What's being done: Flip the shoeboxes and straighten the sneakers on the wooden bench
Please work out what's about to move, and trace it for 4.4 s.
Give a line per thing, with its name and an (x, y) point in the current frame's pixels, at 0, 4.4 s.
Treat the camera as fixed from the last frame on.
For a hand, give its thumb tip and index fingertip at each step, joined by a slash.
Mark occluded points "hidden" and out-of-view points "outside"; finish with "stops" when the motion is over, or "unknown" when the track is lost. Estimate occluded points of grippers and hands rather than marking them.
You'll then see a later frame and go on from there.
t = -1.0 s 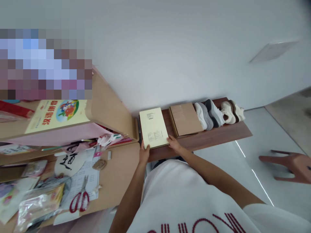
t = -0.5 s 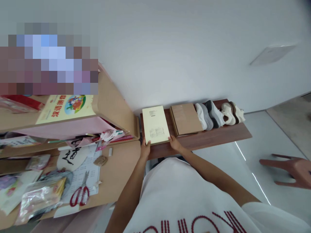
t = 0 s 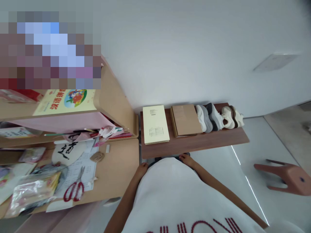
right hand: (179, 157)/(177, 158) (164, 125)/(164, 122)

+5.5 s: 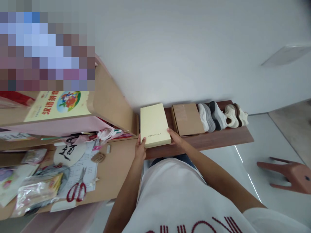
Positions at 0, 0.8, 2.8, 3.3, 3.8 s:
left hand: (145, 137)/(141, 133) (147, 137)/(144, 132) (180, 123)/(176, 123) (185, 125)/(179, 122) (179, 125)/(178, 124)

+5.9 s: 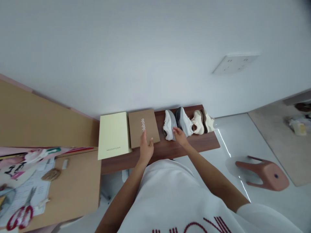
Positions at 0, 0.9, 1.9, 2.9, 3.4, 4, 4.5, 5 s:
white sneaker with grey sole: (184, 122) (183, 122) (180, 119) (177, 122) stops
small cream sneaker: (198, 122) (198, 122) (198, 122) (198, 122) (197, 121) (195, 120) (192, 116) (191, 116)
small cream sneaker: (208, 121) (208, 121) (208, 121) (208, 121) (207, 120) (207, 118) (204, 115) (203, 114)
left hand: (151, 140)/(145, 132) (173, 139)/(169, 134) (173, 135)/(172, 132) (171, 139)/(169, 134) (195, 135)/(194, 128) (196, 132)/(195, 129) (195, 128)/(196, 124) (194, 127)/(194, 125)
right hand: (176, 130)/(175, 127) (187, 135)/(190, 134) (181, 131)/(181, 130) (184, 135)/(181, 132) (210, 129)/(212, 125) (207, 130)/(207, 126) (205, 127)/(203, 122) (203, 125)/(200, 120)

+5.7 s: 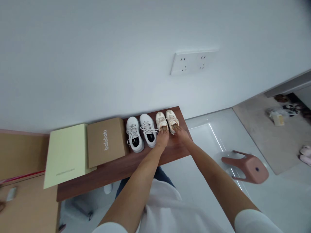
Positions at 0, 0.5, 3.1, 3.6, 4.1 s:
pale yellow shoebox: (67, 155) (67, 155) (69, 160) (57, 161) (59, 161)
left hand: (166, 134)/(167, 133) (167, 134)/(169, 133) (39, 189)/(44, 189) (58, 202)/(56, 187) (49, 196)/(45, 184)
right hand: (176, 133)/(173, 131) (175, 133)/(173, 129) (77, 177)/(84, 176) (66, 176)/(67, 181) (59, 185)/(66, 177)

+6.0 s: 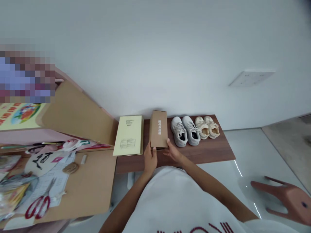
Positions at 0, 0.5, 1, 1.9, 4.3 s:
left hand: (155, 149)/(151, 142) (165, 156)/(161, 145) (164, 149)/(157, 142) (189, 141)/(184, 136) (209, 136)/(204, 130)
right hand: (167, 140)/(161, 142) (172, 144)/(170, 140) unknown

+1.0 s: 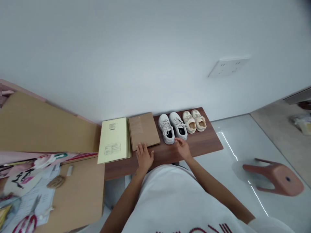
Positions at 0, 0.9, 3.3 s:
left hand: (151, 150)/(143, 143) (177, 138)/(171, 134) (195, 130)/(190, 125)

